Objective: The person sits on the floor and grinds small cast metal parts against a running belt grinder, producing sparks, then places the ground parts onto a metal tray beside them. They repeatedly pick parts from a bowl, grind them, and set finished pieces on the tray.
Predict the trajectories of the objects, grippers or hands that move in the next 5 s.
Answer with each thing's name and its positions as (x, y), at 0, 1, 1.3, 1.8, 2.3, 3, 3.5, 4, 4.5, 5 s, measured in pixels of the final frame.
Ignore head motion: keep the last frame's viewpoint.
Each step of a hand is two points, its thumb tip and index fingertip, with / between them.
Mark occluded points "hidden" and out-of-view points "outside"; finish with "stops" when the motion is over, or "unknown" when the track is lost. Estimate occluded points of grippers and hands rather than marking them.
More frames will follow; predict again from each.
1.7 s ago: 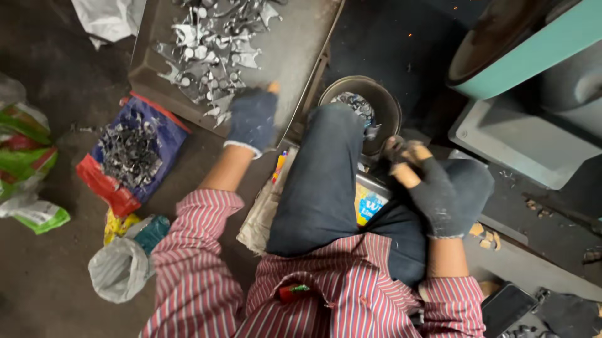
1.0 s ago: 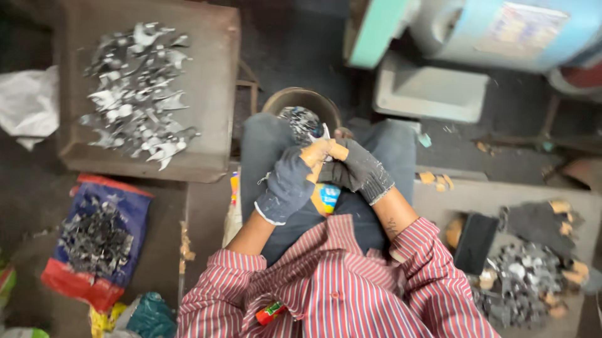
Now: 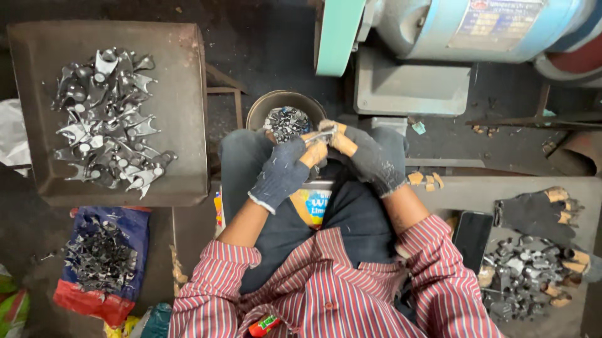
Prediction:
cast metal shift fork: (321, 136) (339, 84) (343, 105) (322, 87) (329, 84) (327, 83) (346, 84) (336, 118) (330, 99) (331, 93)
left hand: (318, 150)/(319, 140) (336, 83)/(336, 84) (339, 122)/(332, 102) (319, 97)/(318, 91) (328, 94)/(323, 87) (319, 83)/(323, 81) (342, 87)/(341, 90) (336, 136)/(336, 116) (337, 100)/(344, 92) (337, 96)/(343, 91)
right hand: (333, 134)/(319, 127) (346, 82)/(339, 84) (346, 113)/(356, 97) (323, 87)/(319, 91) (342, 84)/(323, 80) (333, 87)/(330, 88) (352, 84)/(344, 86) (333, 132)/(335, 126) (316, 112)/(318, 84) (318, 103)/(317, 95)

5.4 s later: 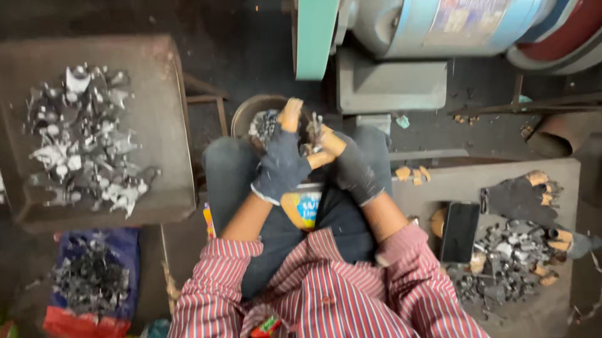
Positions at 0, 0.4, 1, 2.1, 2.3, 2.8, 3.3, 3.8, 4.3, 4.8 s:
cast metal shift fork: (314, 131) (314, 101) (309, 108) (330, 77) (333, 86) hidden hidden hidden hidden hidden
cast metal shift fork: (148, 175) (148, 175) (148, 175) (148, 175) (148, 175) (214, 142) (310, 156) (308, 153) (296, 96) (307, 86)
left hand: (332, 153)/(316, 120) (324, 121)/(327, 102) (314, 118)/(315, 98) (338, 82)/(343, 79) (301, 110)/(289, 98) (205, 154)/(186, 133) (303, 178)/(294, 146) (293, 169)/(305, 153) (297, 102)/(293, 93) (305, 91)/(305, 90)
right hand: (312, 139)/(298, 123) (311, 128)/(309, 108) (306, 118)/(306, 97) (343, 54)/(338, 68) (343, 79)/(341, 72) (263, 149)/(259, 142) (307, 171)/(302, 158) (319, 136)/(304, 151) (303, 90)/(292, 96) (315, 90)/(310, 87)

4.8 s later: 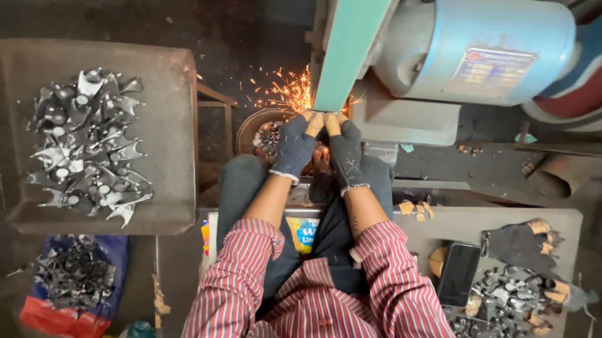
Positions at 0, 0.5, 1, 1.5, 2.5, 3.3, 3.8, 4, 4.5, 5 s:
cast metal shift fork: (325, 113) (339, 137) (324, 112) (328, 113) (335, 112) (343, 121) (332, 136) (325, 126) (328, 146) (326, 171)
left hand: (322, 117)/(322, 116) (331, 149)/(321, 123) (316, 126)/(318, 114) (328, 122)/(323, 117) (331, 113)/(328, 113) (341, 135)/(341, 131) (336, 161)/(339, 142) (332, 136)/(334, 125) (328, 166)/(335, 132) (332, 190)/(328, 153)
right hand: (333, 118)/(327, 113) (337, 140)/(343, 126) (323, 118)/(324, 122) (337, 118)/(322, 114) (344, 115)/(336, 111) (347, 132)/(344, 123) (327, 157)/(327, 124) (314, 137)/(316, 120) (311, 155)/(318, 136) (340, 169)/(324, 162)

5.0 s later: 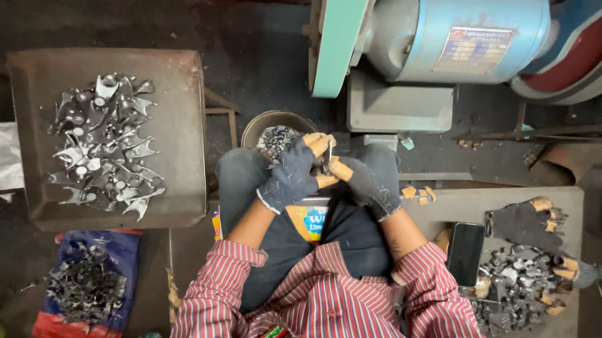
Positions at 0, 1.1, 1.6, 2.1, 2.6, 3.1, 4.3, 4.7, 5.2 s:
cast metal shift fork: (328, 156) (330, 122) (340, 108) (353, 100) hidden hidden hidden hidden hidden
cast metal shift fork: hidden hidden hidden hidden (162, 172) (323, 165) hidden hidden hidden
cast metal shift fork: (138, 205) (138, 205) (138, 205) (138, 205) (138, 205) (138, 205) (125, 187) (235, 169) (335, 162)
left hand: (335, 174)/(329, 138) (328, 135)/(329, 113) (338, 117)/(337, 113) (322, 129)/(311, 114) (163, 172)/(157, 167) (332, 196)/(325, 158) (158, 187)/(131, 179) (231, 175)/(218, 160) (342, 191)/(335, 150)
right hand: (342, 156)/(326, 150) (332, 123)/(324, 123) (346, 114)/(340, 117) (368, 98)/(361, 94) (278, 188)/(278, 170) (321, 172)/(312, 175) (305, 165)/(313, 141) (271, 185)/(274, 151) (331, 171)/(319, 174)

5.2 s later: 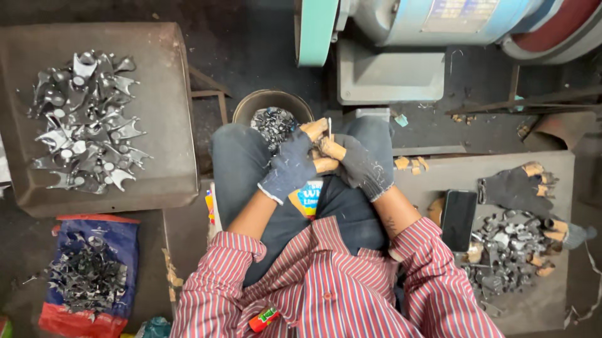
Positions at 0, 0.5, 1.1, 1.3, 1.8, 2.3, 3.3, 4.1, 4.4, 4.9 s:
cast metal shift fork: (326, 134) (309, 146) (296, 90) (322, 78) (332, 78) (317, 81) (321, 80) (327, 78) (332, 79) (321, 106)
left hand: (335, 163)/(326, 121) (302, 148)/(300, 147) (298, 90)/(304, 96) (313, 84)/(314, 81) (328, 79)/(330, 78) (312, 102)/(318, 93) (312, 92)/(324, 95) (321, 80)/(322, 82) (328, 83)/(324, 82) (322, 130)/(315, 112)
right hand: (323, 144)/(312, 149) (306, 153)/(309, 126) (308, 88)/(301, 92) (326, 84)/(321, 83) (341, 79)/(335, 79) (315, 89)/(312, 87) (315, 83)/(312, 86) (333, 80)/(327, 76) (341, 82)/(333, 80) (314, 117)/(320, 108)

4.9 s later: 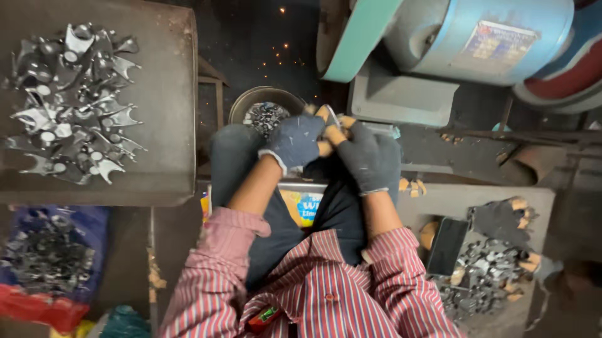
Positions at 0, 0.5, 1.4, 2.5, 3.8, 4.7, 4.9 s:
cast metal shift fork: (332, 118) (327, 105) (336, 121) (316, 89) hidden hidden hidden
cast metal shift fork: hidden hidden hidden hidden (148, 94) (335, 136) (326, 98)
left hand: (329, 142)/(323, 122) (331, 101)/(340, 99) (338, 144)/(341, 123) (315, 96)/(315, 92) (159, 110)/(149, 86) (340, 160)/(344, 131) (338, 115)/(339, 101)
right hand: (326, 130)/(332, 120) (321, 116)/(321, 96) (330, 143)/(335, 112) (320, 99)/(315, 105) (272, 173)/(271, 150) (331, 163)/(338, 115) (318, 113)/(318, 96)

